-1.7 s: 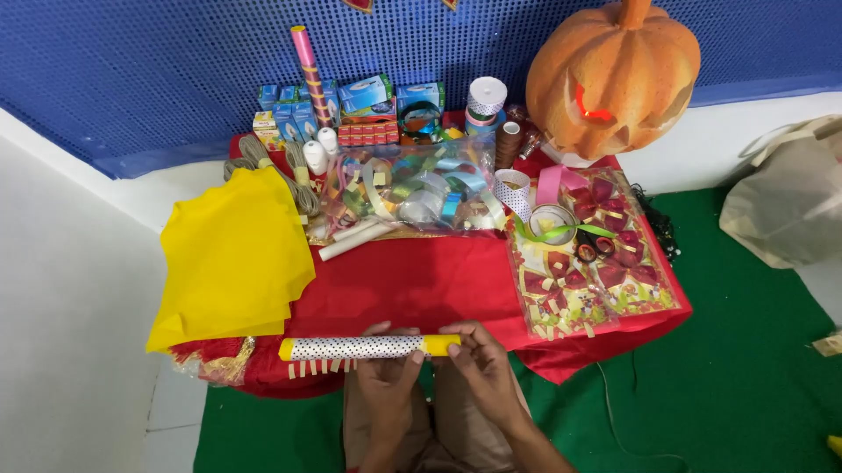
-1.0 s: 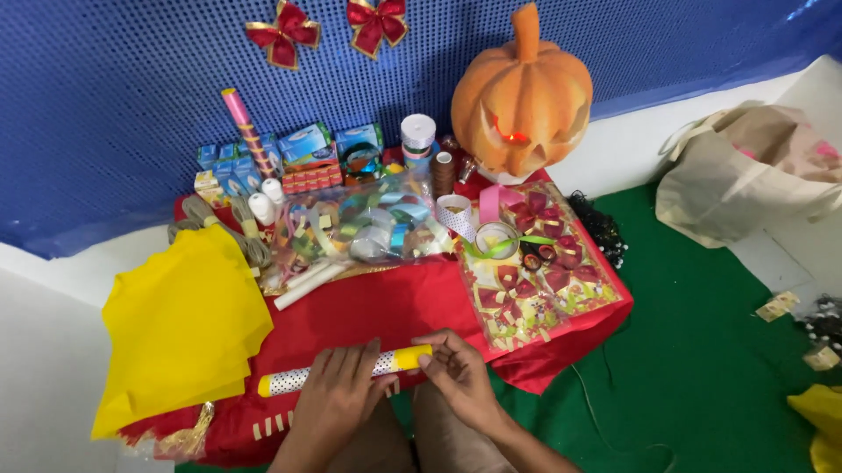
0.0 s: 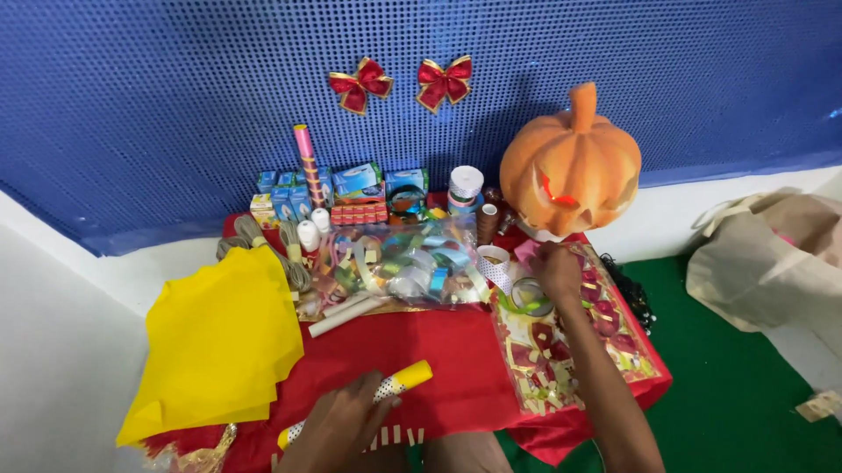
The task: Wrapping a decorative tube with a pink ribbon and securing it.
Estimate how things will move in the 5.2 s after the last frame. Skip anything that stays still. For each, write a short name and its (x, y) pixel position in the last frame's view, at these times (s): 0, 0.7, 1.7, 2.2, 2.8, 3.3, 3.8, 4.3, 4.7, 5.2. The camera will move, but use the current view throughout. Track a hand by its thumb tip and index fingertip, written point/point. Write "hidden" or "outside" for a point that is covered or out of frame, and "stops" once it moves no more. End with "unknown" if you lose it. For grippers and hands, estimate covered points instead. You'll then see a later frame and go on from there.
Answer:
yellow tube with polka-dot wrap: (355, 403) (376, 348) (346, 345) (342, 346) stops
pink ribbon piece: (529, 252) (412, 338) (382, 343) (376, 346) (374, 348) stops
left hand: (395, 402)/(389, 383) (398, 347)/(394, 337) (369, 345)/(363, 340) (364, 348)/(358, 343) (362, 349)/(357, 345) (361, 350)/(355, 342) (363, 348)/(357, 347) (363, 351)/(357, 349) stops
right hand: (532, 257)/(535, 260) (437, 332)/(423, 316) (487, 259)/(469, 245) (486, 250)/(471, 241) (481, 267)/(484, 259) (482, 286)/(472, 261) (478, 267)/(475, 273) (433, 271)/(431, 270) (435, 285)/(428, 241) (439, 261)/(441, 253)

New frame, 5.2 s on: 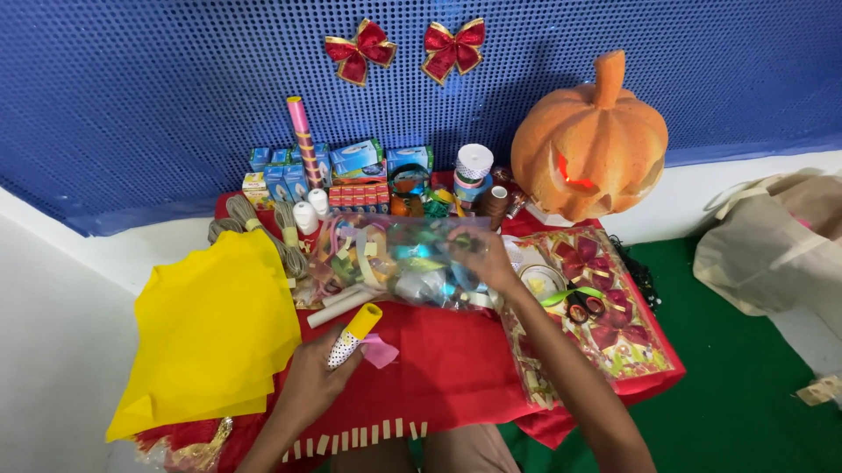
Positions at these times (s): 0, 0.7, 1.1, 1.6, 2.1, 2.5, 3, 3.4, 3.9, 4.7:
yellow tube with polka-dot wrap: (343, 347) (344, 346) (344, 345) (343, 345) (319, 340) (311, 340) (300, 343) (297, 343) (352, 355) (350, 392)
pink ribbon piece: (379, 351) (382, 349) (383, 349) (383, 350) (363, 340) (353, 343) (342, 344) (344, 343) (397, 353) (458, 370)
shiny green ribbon: (457, 247) (509, 233) (524, 237) (499, 245) (476, 253) (464, 250) (466, 260) stops
left hand: (367, 348)/(356, 348) (370, 344)/(357, 354) (370, 343)/(360, 350) (370, 345)/(361, 353) (345, 337)/(340, 330) (334, 335)/(333, 329) (324, 338)/(320, 324) (328, 334)/(325, 326) (380, 356)/(382, 336) (399, 387)/(392, 365)
right hand: (445, 249)/(446, 241) (534, 225)/(511, 219) (558, 224)/(537, 231) (537, 225)/(521, 230) (504, 254)/(495, 232) (507, 234)/(490, 256) (473, 305)/(478, 245) (483, 284)/(523, 242) (406, 367)/(412, 347) (461, 363)/(452, 363)

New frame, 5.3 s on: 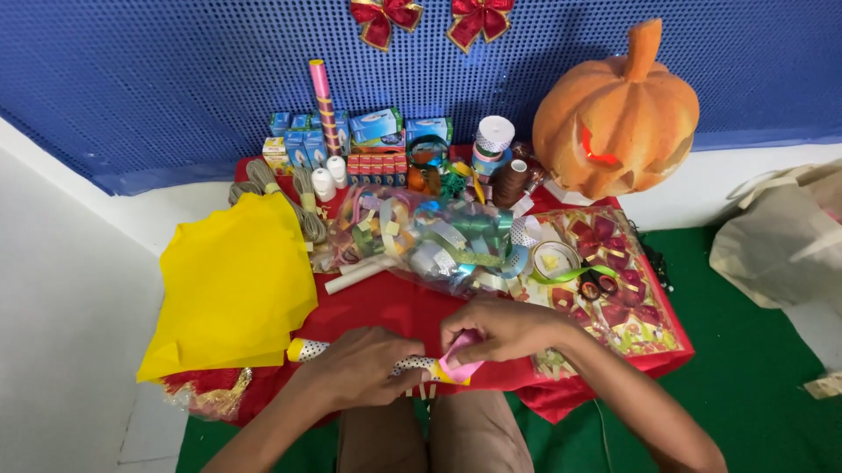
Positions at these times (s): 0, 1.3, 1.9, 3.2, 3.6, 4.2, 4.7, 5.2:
pink ribbon piece: (460, 359) (455, 372) (452, 372) (436, 358) (435, 358) (444, 355) (433, 357) (433, 360)
left hand: (423, 376)/(416, 367) (441, 385)/(429, 377) (434, 384)/(425, 366) (424, 363)/(413, 366) (424, 366)/(409, 369) (428, 360)/(407, 369) (431, 360)/(398, 375) (434, 358)/(396, 375)
right hand: (450, 365)/(451, 363) (447, 387)/(439, 364) (468, 373)/(444, 354) (432, 372)/(433, 357) (435, 374)/(436, 360) (454, 356)/(447, 339) (440, 376)/(440, 365) (443, 379)/(441, 369)

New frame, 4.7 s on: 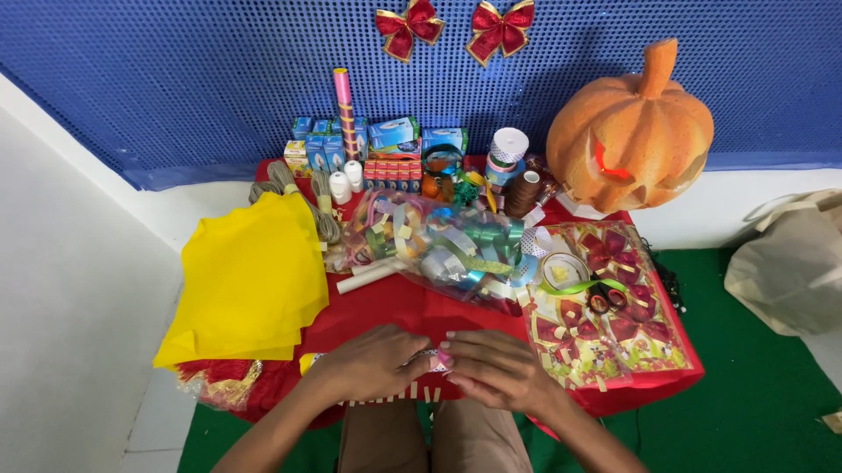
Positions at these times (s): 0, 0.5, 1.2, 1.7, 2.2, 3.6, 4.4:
yellow tube with polka-dot wrap: (392, 361) (392, 362) (393, 345) (395, 324) (396, 323) (391, 328) (386, 326)
pink ribbon piece: (442, 359) (442, 362) (442, 345) (443, 328) (445, 327) (444, 330) (443, 322)
left hand: (440, 361)/(407, 374) (444, 359)/(405, 374) (435, 345)/(416, 355) (435, 320)/(413, 334) (445, 326)/(424, 330) (440, 327)/(416, 335) (433, 326)/(419, 317)
right hand: (448, 378)/(448, 366) (451, 381)/(449, 371) (449, 362)/(448, 349) (457, 337)/(449, 333) (455, 336)/(447, 334) (449, 338)/(446, 332) (452, 419)/(443, 412)

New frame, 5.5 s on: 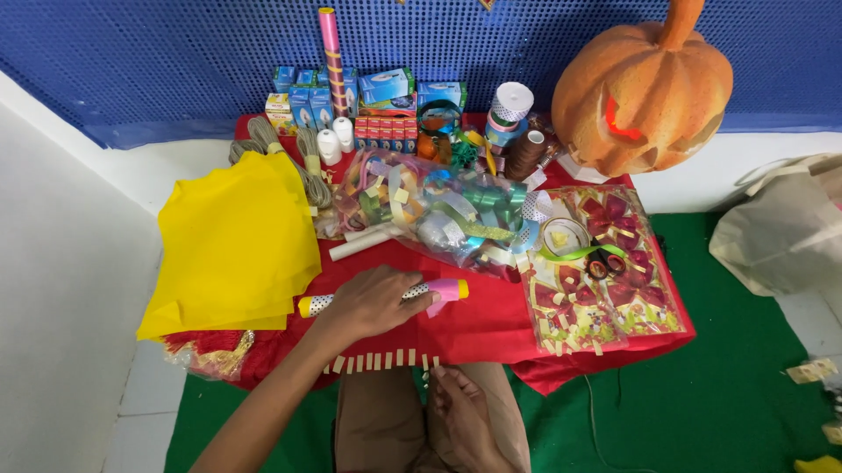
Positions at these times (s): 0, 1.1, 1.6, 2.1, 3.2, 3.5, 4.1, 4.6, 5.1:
yellow tube with polka-dot wrap: (384, 297) (392, 302) (394, 303) (394, 303) (398, 310) (397, 313) (397, 316) (390, 308) (399, 308)
small beige tape strip: (435, 363) (463, 320) (454, 299) (456, 299) (459, 310) (457, 312) (454, 314) hidden hidden
left hand: (433, 297)/(419, 285) (446, 300)/(424, 292) (449, 299)/(426, 295) (449, 299)/(426, 293) (452, 308)/(423, 314) (451, 309)/(422, 322) (451, 312)/(403, 324) (443, 304)/(425, 301) (456, 305)/(431, 305)
right hand: (439, 369)/(437, 375) (469, 324)/(460, 331) (460, 304)/(454, 318) (460, 302)/(454, 320) (461, 309)/(452, 327) (459, 313)/(451, 318) (454, 320)/(453, 318) (466, 307)/(473, 290) (466, 309)/(462, 281)

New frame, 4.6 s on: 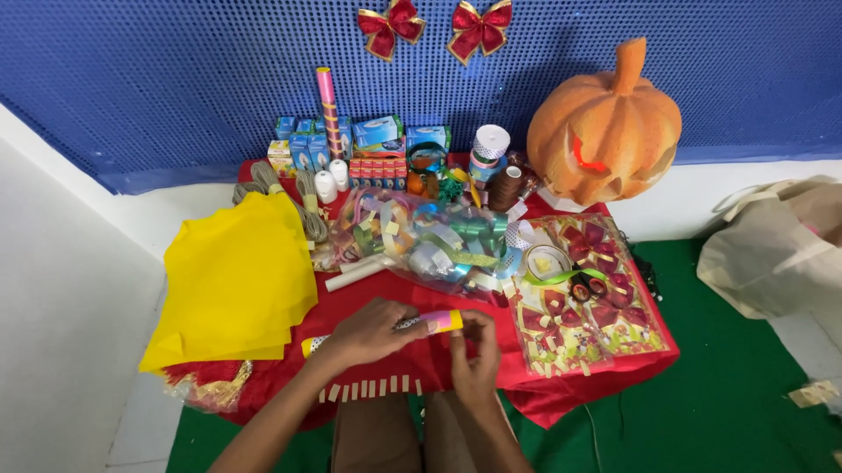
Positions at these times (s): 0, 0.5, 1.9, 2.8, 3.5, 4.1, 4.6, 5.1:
yellow tube with polka-dot wrap: (384, 332) (392, 331) (391, 338) (395, 319) (387, 327) (386, 341) (379, 332) (375, 323)
pink ribbon piece: (437, 322) (447, 321) (447, 332) (439, 310) (437, 316) (443, 338) (434, 336) (435, 347)
left hand: (434, 326)/(418, 326) (445, 326)/(423, 330) (446, 338)/(420, 336) (441, 301)/(417, 333) (433, 314)/(409, 342) (444, 341)/(408, 354) (436, 330)/(396, 343) (427, 316)/(408, 302)
right hand: (456, 330)/(462, 313) (454, 329)/(451, 304) (480, 335)/(479, 302) (444, 309)/(444, 291) (442, 336)/(459, 281) (441, 332)/(435, 323) (437, 339)/(431, 331) (438, 349)/(452, 320)

